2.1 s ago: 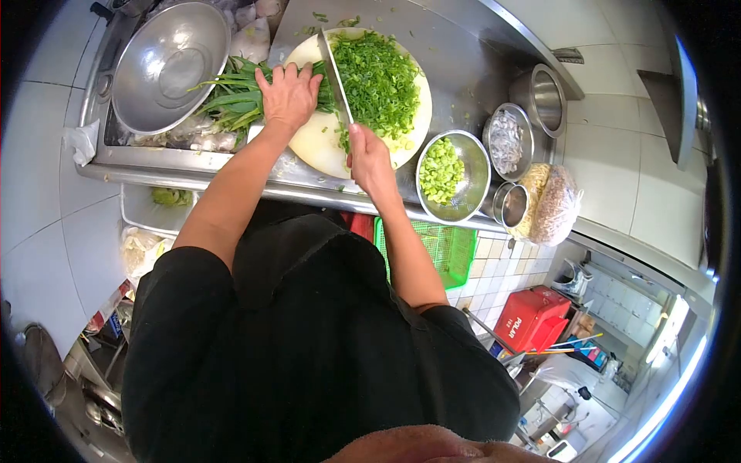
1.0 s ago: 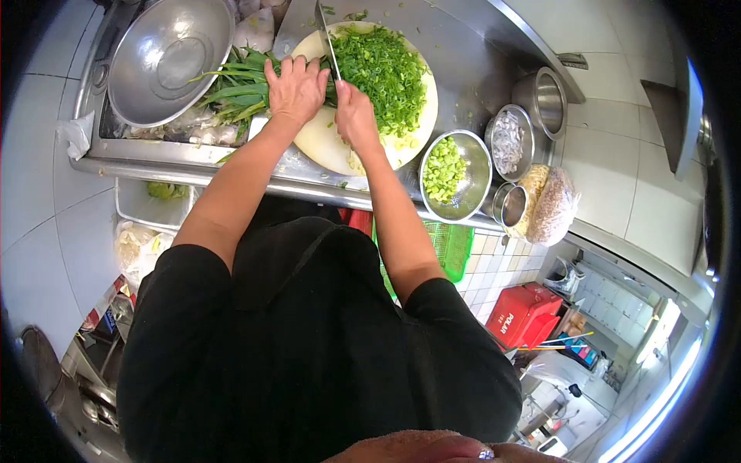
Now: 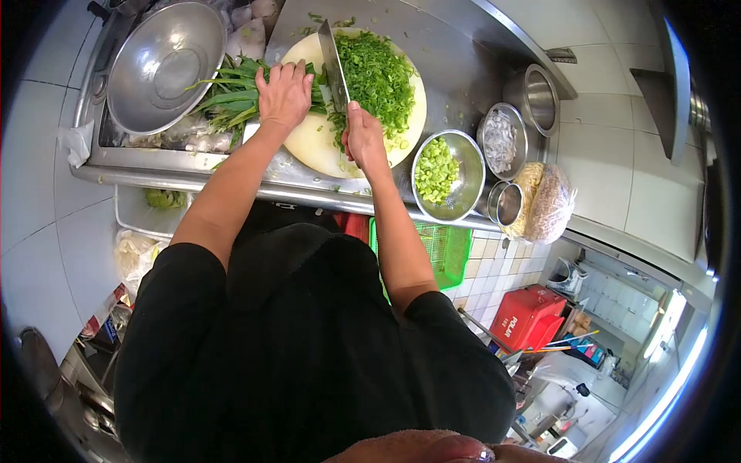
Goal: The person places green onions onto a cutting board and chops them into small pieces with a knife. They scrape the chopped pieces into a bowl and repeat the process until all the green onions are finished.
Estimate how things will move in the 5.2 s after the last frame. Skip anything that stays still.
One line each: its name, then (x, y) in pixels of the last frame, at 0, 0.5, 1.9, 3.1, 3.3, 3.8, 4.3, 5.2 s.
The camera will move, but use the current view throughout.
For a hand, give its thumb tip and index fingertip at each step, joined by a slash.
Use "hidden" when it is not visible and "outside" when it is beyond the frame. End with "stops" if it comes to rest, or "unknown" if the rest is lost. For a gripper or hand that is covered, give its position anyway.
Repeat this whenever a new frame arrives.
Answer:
steel cleaver with wooden handle: (336, 69) (324, 84) (321, 88) (307, 59) (314, 61) (302, 49) (309, 71) (333, 64)
right hand: (354, 101)/(347, 129) (340, 128)/(334, 135) (341, 131)/(336, 145) (320, 95)/(320, 105) (329, 94)/(325, 110) (320, 81)/(318, 99) (318, 107)/(319, 114) (348, 102)/(336, 123)

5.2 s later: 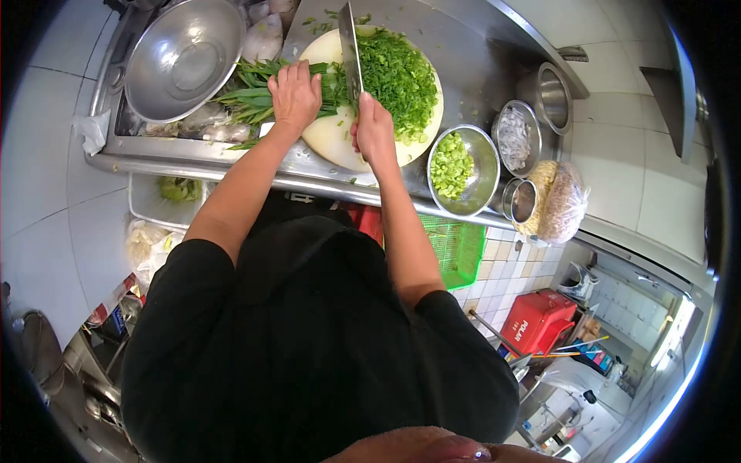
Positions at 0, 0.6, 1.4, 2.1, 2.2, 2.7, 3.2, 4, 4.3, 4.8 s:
steel cleaver with wooden handle: (351, 56) (332, 52) (335, 88) (331, 89) (325, 63) (329, 87) (328, 78) (329, 90) (319, 49) (314, 53)
right hand: (366, 92)/(353, 114) (346, 83)/(340, 103) (349, 129)/(343, 137) (344, 128)/(341, 136) (335, 98)/(335, 111) (343, 127)/(340, 137) (346, 122)/(341, 135) (343, 130)/(341, 137) (334, 78)/(329, 96) (327, 88)/(323, 107)

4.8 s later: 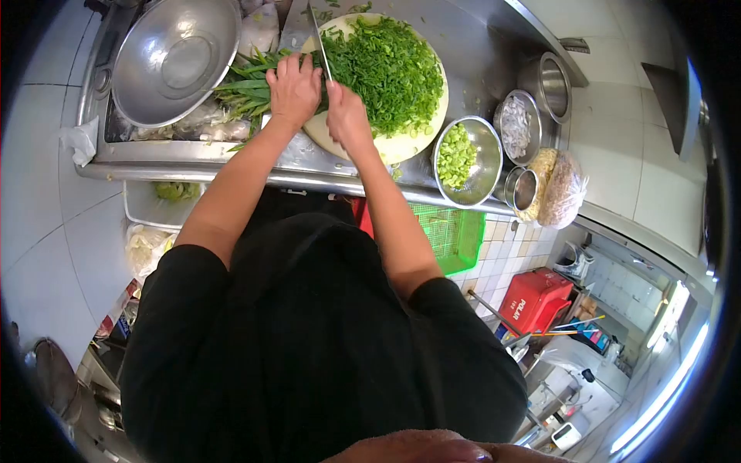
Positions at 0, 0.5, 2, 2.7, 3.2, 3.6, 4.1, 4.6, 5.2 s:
steel cleaver with wooden handle: (318, 46) (367, 75) (366, 120) (441, 147) (448, 165) (407, 164) (385, 146) (476, 196) (451, 107)
bunch of green onions: (259, 86) (275, 93) (263, 140) (277, 141) (322, 145) stops
pile of chopped green onions: (388, 72) (388, 72) (388, 72) (388, 72) (388, 72) (404, 75) (414, 77) (424, 81) (401, 72)
left hand: (317, 72)/(308, 55) (305, 119)/(309, 57) (281, 163)/(291, 146) (303, 169)/(293, 122) (353, 124)/(335, 94) (407, 121)/(391, 66) (406, 107)/(399, 73) (479, 168)/(481, 143) (386, 24)/(373, 5)
right hand: (334, 84)/(329, 102) (387, 102)/(377, 130) (397, 154)/(396, 182) (445, 186)/(421, 207) (447, 200)/(429, 212) (411, 186)/(398, 192) (389, 163)/(375, 169) (454, 210)/(448, 211) (439, 150)/(443, 141)

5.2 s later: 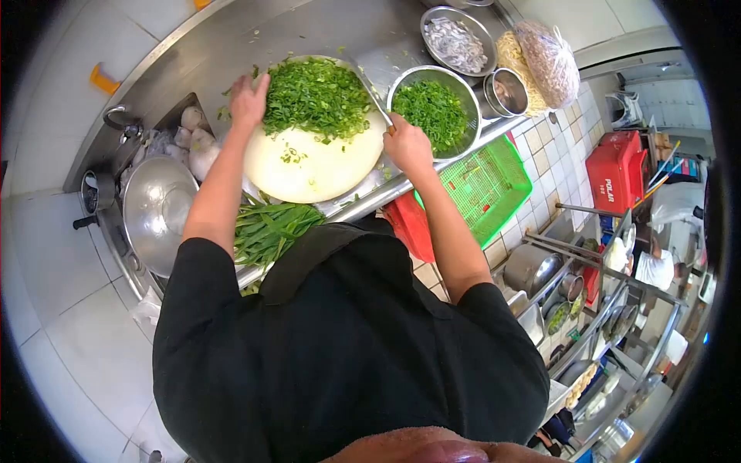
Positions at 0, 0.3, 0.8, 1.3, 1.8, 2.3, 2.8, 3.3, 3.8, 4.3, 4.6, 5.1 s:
steel cleaver with wooden handle: (369, 89) (329, 107) (367, 149) (357, 161) (463, 138) (374, 100) (372, 109) (346, 86) (337, 123) (343, 169) (371, 160) (451, 118)
pile of chopped green onions: (313, 98) (308, 106) (313, 102) (316, 98) (310, 98) (310, 98) (310, 98) (309, 97) (320, 133) (308, 120) (346, 106) (311, 109)
left hand: (268, 77)/(250, 72) (301, 108)/(278, 88) (350, 135)/(307, 102) (354, 121)/(330, 95) (434, 123)/(427, 101) (226, 79)/(228, 74) (255, 92)/(255, 63) (251, 66)/(253, 63) (301, 133)/(282, 110) (339, 138)/(319, 115) (366, 120)/(361, 95) (417, 106)/(413, 87)
right hand: (390, 132)/(390, 120) (360, 148)/(359, 132) (378, 191)/(379, 191) (363, 193)/(361, 185) (457, 184)/(465, 170) (392, 153)/(396, 133) (383, 158)/(385, 155) (367, 125)/(367, 107) (369, 158)/(366, 147) (344, 197)/(347, 194) (371, 192)/(370, 183) (443, 174)/(452, 158)

